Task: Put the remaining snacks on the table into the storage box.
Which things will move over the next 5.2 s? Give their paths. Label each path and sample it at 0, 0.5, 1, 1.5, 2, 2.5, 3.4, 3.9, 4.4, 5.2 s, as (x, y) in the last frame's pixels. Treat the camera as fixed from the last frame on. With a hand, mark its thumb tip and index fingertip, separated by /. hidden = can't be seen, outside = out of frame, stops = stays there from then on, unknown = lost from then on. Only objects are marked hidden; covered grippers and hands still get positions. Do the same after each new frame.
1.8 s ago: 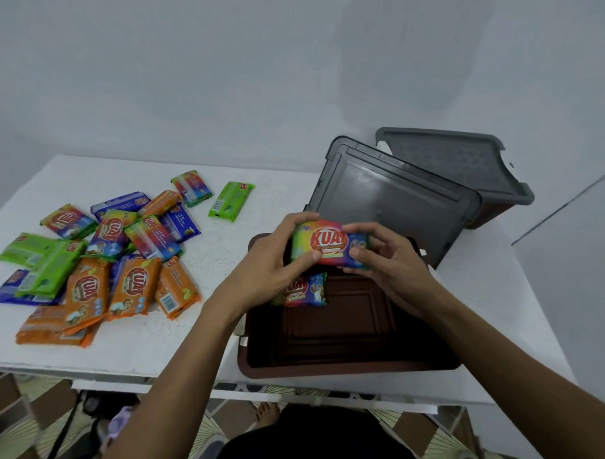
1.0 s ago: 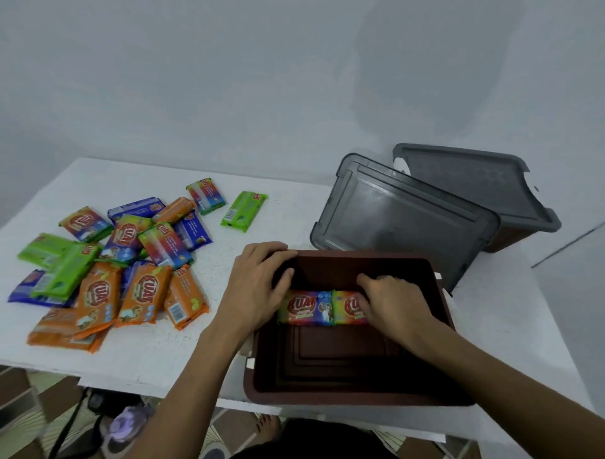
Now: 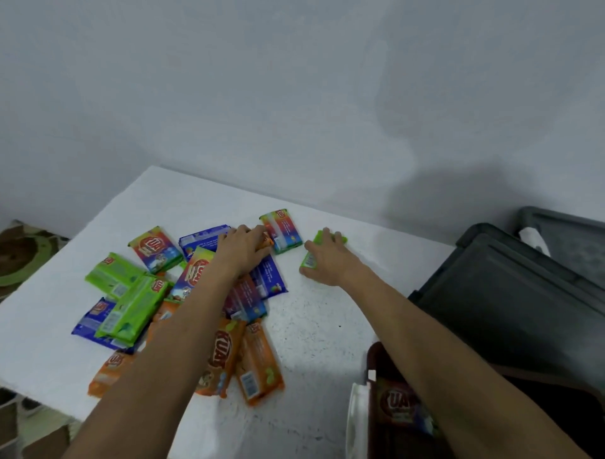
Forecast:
green snack packet: (320, 252) (369, 235) (501, 389) (411, 410) (411, 420) stops
orange snack packet: (261, 240) (288, 237) (393, 318) (402, 340) (493, 403) (489, 426) (481, 429) stops
orange snack packet: (163, 318) (163, 318) (163, 318) (163, 318) (163, 318) (163, 318) (163, 318) (177, 347) (165, 345) (391, 354)
orange snack packet: (220, 356) (220, 356) (220, 356) (220, 356) (220, 356) (220, 356) (220, 356) (205, 350) (216, 347) (461, 418)
left hand: (271, 245)/(264, 230) (294, 236)/(289, 210) (374, 334)/(369, 295) (385, 354)/(379, 311) (473, 421)/(477, 366) (408, 389)/(412, 349) (173, 358)/(172, 337) (168, 349)/(167, 318) (139, 344)/(141, 319) (376, 378)/(369, 338)
right hand: (303, 267)/(310, 244) (379, 239)/(367, 231) (536, 413)/(526, 374) (440, 422)/(420, 393) (524, 426)/(515, 394) (517, 430)/(509, 409) (240, 387)/(260, 348) (188, 384)/(212, 339) (222, 351)/(222, 337) (499, 439)/(471, 409)

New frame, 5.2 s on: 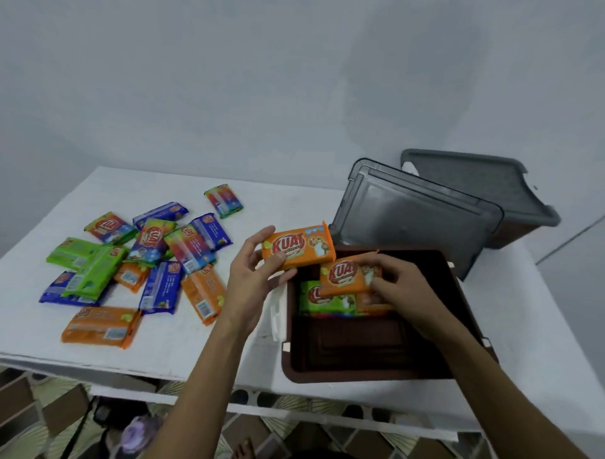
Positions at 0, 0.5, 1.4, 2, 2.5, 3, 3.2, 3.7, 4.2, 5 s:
orange snack packet: (299, 246) (304, 253) (378, 288) (384, 293) stops
orange snack packet: (350, 276) (328, 291) (327, 292) (327, 292) (327, 292) (327, 292) (327, 292) (327, 292) (327, 292) hidden
rainbow snack packet: (151, 241) (151, 241) (151, 241) (151, 241) (153, 238) (157, 233) (167, 233) (266, 239) (299, 257) (397, 279)
rainbow snack packet: (190, 248) (190, 248) (190, 248) (190, 248) (182, 242) (181, 236) (207, 227) (348, 251) (324, 286) (326, 289)
left hand: (283, 254)/(276, 230) (295, 257)/(285, 230) (306, 274)/(311, 263) (190, 275)/(192, 264) (153, 240)/(152, 224) (155, 231)/(156, 210) (151, 223)/(162, 212) (261, 243)/(244, 214) (291, 260)/(272, 237) (325, 269)/(320, 246)
right hand: (373, 282)/(352, 265) (345, 291)/(337, 277) (393, 289)/(388, 279) (245, 249)/(245, 226) (166, 265)/(170, 243) (180, 223)/(184, 214) (215, 217)/(207, 212) (369, 256)/(354, 241) (344, 290)/(337, 277) (414, 277)/(410, 265)

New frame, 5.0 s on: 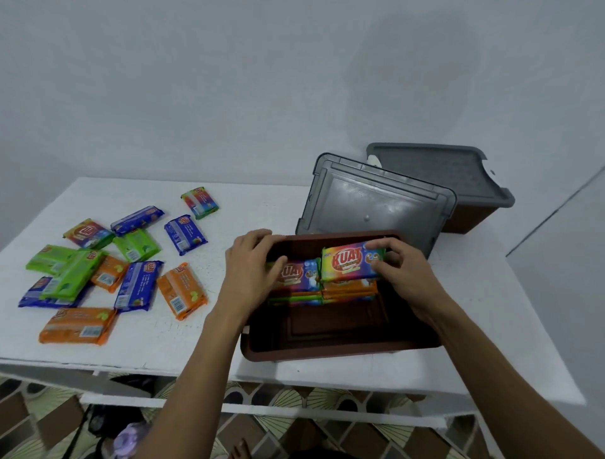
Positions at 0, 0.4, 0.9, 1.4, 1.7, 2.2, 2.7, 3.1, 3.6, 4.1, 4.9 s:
rainbow snack packet: (353, 261) (345, 271) (345, 267) (345, 267) (345, 267) (345, 267) (345, 267) (345, 267) (345, 267) hidden hidden
rainbow snack packet: (199, 202) (199, 202) (199, 202) (194, 196) (195, 197) (236, 178) (323, 238) (291, 268) stops
blue snack packet: (137, 220) (137, 220) (137, 220) (142, 216) (143, 210) (172, 186) (245, 235) (247, 238) (290, 238) (348, 265) (342, 265)
left hand: (285, 256)/(282, 235) (273, 261)/(275, 245) (208, 230)/(209, 222) (150, 219)/(147, 206) (152, 214)/(150, 191) (174, 195)/(161, 176) (237, 251)/(226, 229) (238, 250)/(227, 228) (281, 249)/(277, 221) (280, 267)/(279, 246) (149, 281)/(143, 266)
right hand: (370, 259)/(366, 248) (358, 267)/(357, 259) (240, 200)/(238, 183) (189, 210)/(187, 204) (194, 213)/(188, 198) (241, 175)/(234, 163) (341, 235)/(329, 227) (306, 270)/(296, 253) (315, 242)/(309, 223) (363, 262)/(360, 255) (184, 272)/(185, 250)

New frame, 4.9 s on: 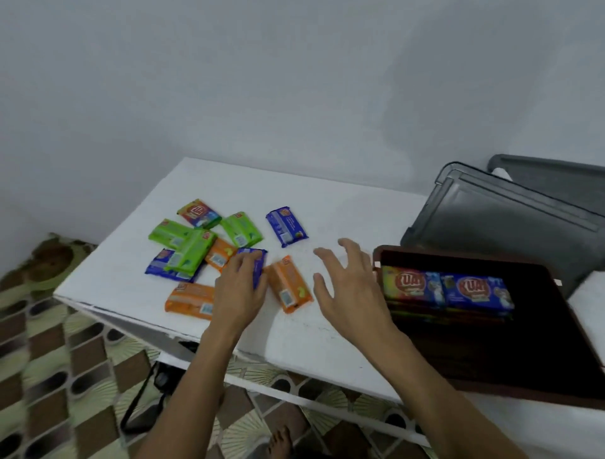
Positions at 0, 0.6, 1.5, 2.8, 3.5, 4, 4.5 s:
blue snack packet: (250, 266) (248, 267) (363, 253) (469, 292) (475, 343) stops
orange snack packet: (288, 284) (285, 275) (441, 314) (405, 338) stops
left hand: (266, 272)/(258, 255) (268, 278)/(245, 247) (357, 269)/(343, 246) (457, 306)/(452, 273) (412, 300)/(407, 279) (396, 288)/(396, 272) (248, 233)/(241, 224)
right hand: (319, 273)/(319, 250) (283, 291)/(273, 268) (469, 319)/(454, 306) (500, 306)/(486, 274) (489, 344)/(473, 320) (462, 293)/(459, 291) (293, 229)/(287, 211)

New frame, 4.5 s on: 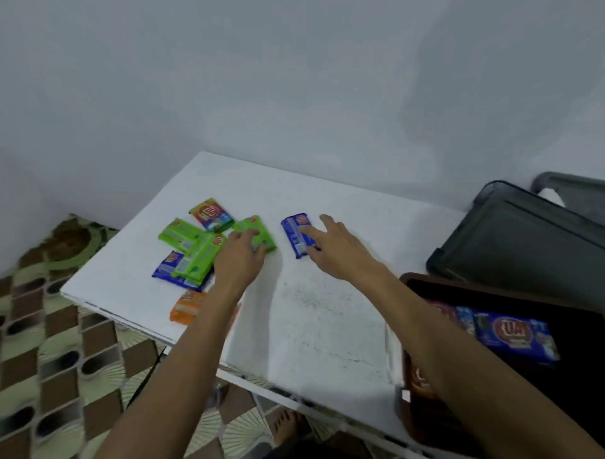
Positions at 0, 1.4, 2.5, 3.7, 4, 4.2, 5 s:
blue snack packet: (301, 235) (495, 334) (436, 379) stops
green snack packet: (254, 234) (395, 283) (483, 330) (519, 395) stops
green snack packet: (199, 256) (199, 256) (199, 256) (199, 256) (199, 256) (199, 256) (205, 236)
orange snack packet: (230, 262) (230, 262) (230, 262) (230, 262) (230, 262) (230, 262) (266, 227)
left hand: (262, 243)/(255, 231) (379, 304)/(378, 256) (471, 348)/(463, 294) (419, 334)/(418, 317) (272, 283)/(271, 273) (220, 268)/(201, 254) (223, 246)/(199, 207)
right hand: (311, 243)/(305, 222) (534, 348)/(515, 325) (535, 350)/(525, 319) (504, 343)/(507, 339) (344, 250)/(342, 240) (251, 254)/(252, 235) (279, 219)/(271, 219)

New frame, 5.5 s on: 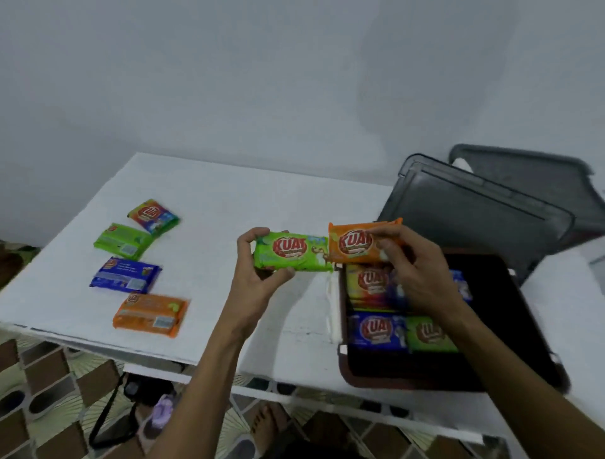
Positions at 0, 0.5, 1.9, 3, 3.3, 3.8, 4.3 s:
green snack packet: (292, 251) (350, 268) (446, 332) (432, 314) hidden hidden hidden
orange snack packet: (364, 242) (405, 323) (373, 324) stops
green snack packet: (123, 240) (123, 240) (123, 240) (123, 240) (128, 240) (134, 241) (211, 230)
rainbow snack packet: (153, 218) (153, 218) (153, 218) (153, 218) (149, 215) (173, 208) (261, 210)
left hand: (291, 273)/(271, 234) (338, 289)/(327, 252) (373, 307)/(374, 283) (143, 246)/(133, 237) (146, 247)/(106, 228) (127, 230)/(108, 221) (201, 227)/(194, 231)
right hand: (382, 240)/(369, 235) (434, 331)/(415, 314) (458, 334)/(453, 322) (194, 229)/(188, 211) (147, 228)/(160, 209) (172, 216)/(171, 198) (271, 215)/(255, 197)

